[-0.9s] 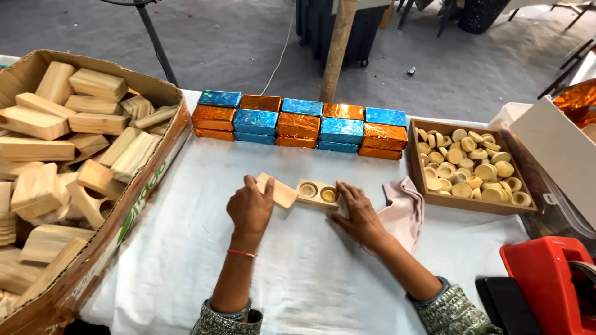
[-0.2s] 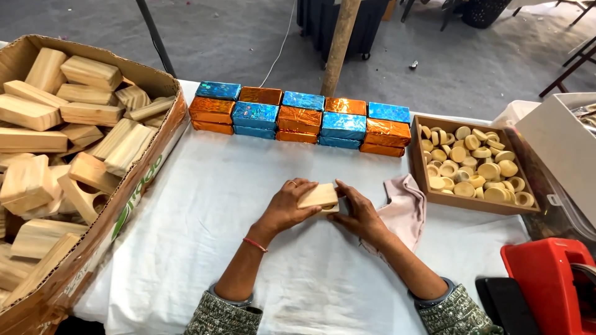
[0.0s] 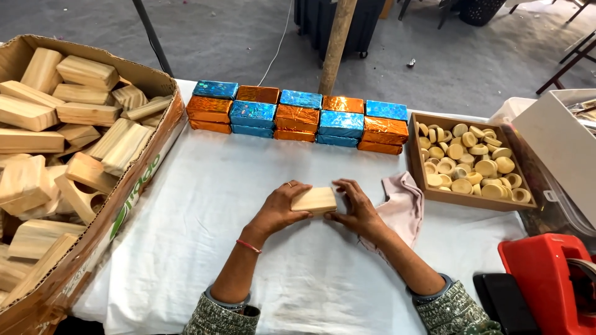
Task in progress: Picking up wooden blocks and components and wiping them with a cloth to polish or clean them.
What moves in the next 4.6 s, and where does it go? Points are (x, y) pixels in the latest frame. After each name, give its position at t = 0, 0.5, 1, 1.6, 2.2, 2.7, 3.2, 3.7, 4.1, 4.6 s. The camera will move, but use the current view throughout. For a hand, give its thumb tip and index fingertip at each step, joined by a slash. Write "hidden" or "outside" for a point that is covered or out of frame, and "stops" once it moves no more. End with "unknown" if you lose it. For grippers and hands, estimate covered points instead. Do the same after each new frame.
wooden box with swivel lid: (314, 201) (313, 200) (309, 203) (310, 200) (303, 198) (312, 200) (314, 196) (313, 200) (322, 184) (316, 182)
pale pink cloth: (401, 207) (401, 207) (401, 207) (359, 209) (324, 221) (340, 226) (331, 233) (319, 230) (338, 220) (314, 234)
left hand: (312, 217)/(310, 187) (308, 218)/(303, 192) (304, 220)/(299, 192) (301, 220)/(293, 190) (302, 218)/(294, 188) (308, 217)/(300, 181) (311, 216)/(309, 182) (314, 217)/(309, 185) (322, 206)/(313, 178) (298, 185)/(306, 174)
right hand: (325, 216)/(332, 182) (326, 215)/(329, 186) (335, 223)/(337, 191) (367, 198)/(364, 184) (319, 198)/(318, 184) (343, 201)/(345, 192) (338, 211)/(344, 201) (318, 217)/(318, 190) (340, 203)/(343, 195) (329, 226)/(321, 204)

